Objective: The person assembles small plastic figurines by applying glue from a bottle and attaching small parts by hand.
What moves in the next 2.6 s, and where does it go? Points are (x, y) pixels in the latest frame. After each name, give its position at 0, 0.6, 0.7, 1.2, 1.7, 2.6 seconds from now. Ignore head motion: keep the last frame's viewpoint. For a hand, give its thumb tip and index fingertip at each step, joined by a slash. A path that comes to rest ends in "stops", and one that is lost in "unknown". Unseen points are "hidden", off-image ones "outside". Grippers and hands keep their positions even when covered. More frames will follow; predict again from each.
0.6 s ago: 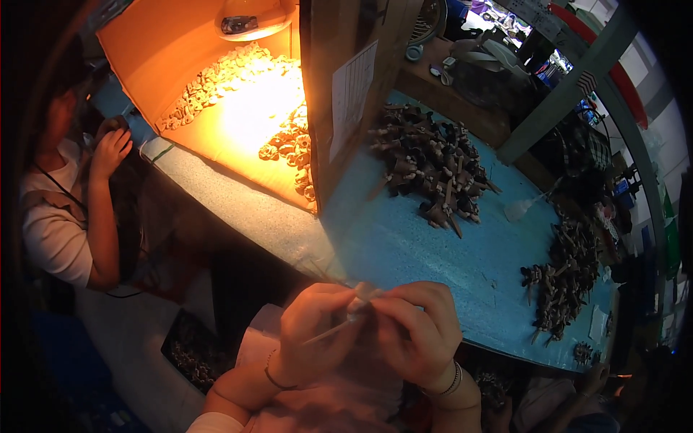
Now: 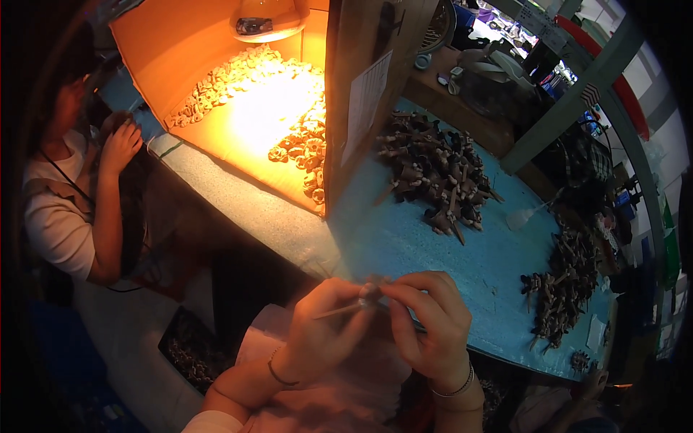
small dark plastic figurine with a brown sword: (368, 297) (389, 308) (389, 319) (395, 324) (393, 326) (403, 321)
left hand: (364, 311)/(360, 292) (365, 323)/(359, 290) (360, 316)/(366, 284) (375, 334)/(377, 293) (394, 363)/(383, 291) (386, 358)/(374, 283)
right hand: (392, 306)/(391, 288) (373, 333)/(394, 280) (378, 352)/(396, 289) (382, 360)/(395, 294) (372, 358)/(395, 295) (404, 342)/(397, 297)

